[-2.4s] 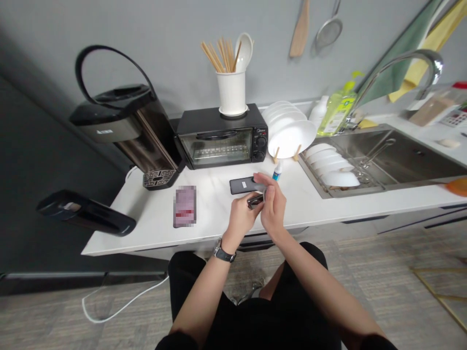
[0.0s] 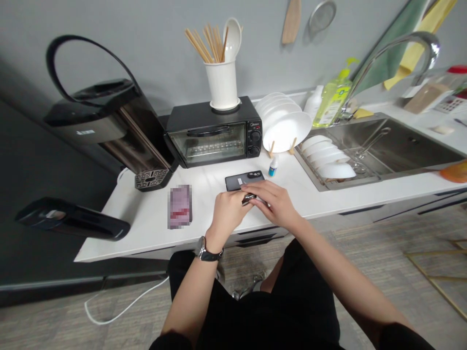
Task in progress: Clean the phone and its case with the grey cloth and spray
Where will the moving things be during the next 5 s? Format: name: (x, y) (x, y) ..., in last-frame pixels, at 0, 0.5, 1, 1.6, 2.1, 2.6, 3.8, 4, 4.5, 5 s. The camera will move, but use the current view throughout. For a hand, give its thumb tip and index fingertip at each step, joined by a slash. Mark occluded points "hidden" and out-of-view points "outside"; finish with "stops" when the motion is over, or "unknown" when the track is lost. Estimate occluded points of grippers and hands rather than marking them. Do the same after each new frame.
grey cloth: (269, 186) (272, 200) (283, 187) (260, 203) (240, 207) (242, 206) (239, 208) (260, 202) (251, 201) (242, 207)
left hand: (251, 199)/(249, 206) (249, 209)/(253, 209) (251, 215)/(250, 196) (248, 217)/(250, 196) (236, 219)/(228, 189) (232, 218)/(229, 190) (235, 218)/(230, 190) stops
right hand: (250, 201)/(239, 189) (267, 184)/(258, 182) (293, 179)/(280, 175) (257, 215)/(255, 198) (228, 232)/(229, 209) (231, 232)/(233, 206) (230, 233)/(234, 207) (239, 222)/(244, 200) (237, 224)/(243, 202) (233, 227)/(235, 205)

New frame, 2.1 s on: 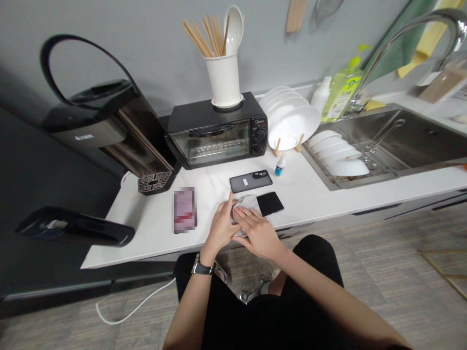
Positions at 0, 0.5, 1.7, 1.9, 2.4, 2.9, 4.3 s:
grey cloth: (247, 209) (249, 208) (246, 210) (268, 204) (259, 202) (249, 209) (273, 200)
right hand: (235, 236)/(236, 211) (238, 236)/(239, 208) (238, 236)/(240, 209) (247, 224)/(251, 201) (245, 227)/(249, 204) (240, 231)/(242, 207) (251, 222)/(255, 200)

